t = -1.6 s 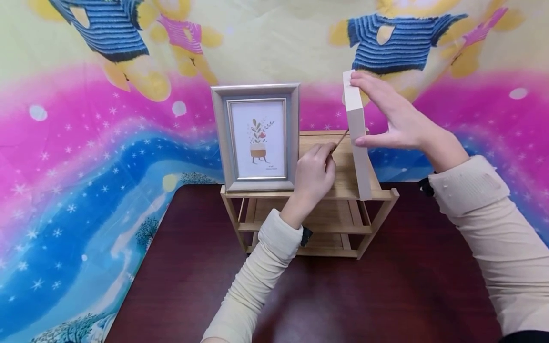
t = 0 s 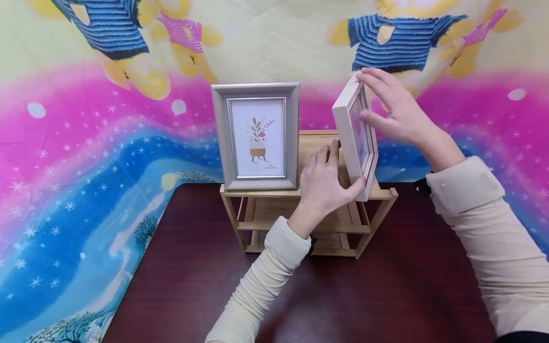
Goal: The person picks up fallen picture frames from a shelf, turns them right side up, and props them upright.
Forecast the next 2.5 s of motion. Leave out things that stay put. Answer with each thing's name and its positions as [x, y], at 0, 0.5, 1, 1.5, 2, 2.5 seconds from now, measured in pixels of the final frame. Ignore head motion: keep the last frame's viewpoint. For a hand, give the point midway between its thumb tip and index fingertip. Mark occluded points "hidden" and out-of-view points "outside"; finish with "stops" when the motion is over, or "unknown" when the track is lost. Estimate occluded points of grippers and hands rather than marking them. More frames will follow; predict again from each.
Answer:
left hand: [353, 158] [353, 158] [349, 154] [347, 154] [339, 154] [328, 152]
right hand: [360, 93] [374, 68] [382, 70] [384, 72] [389, 75] [396, 84]

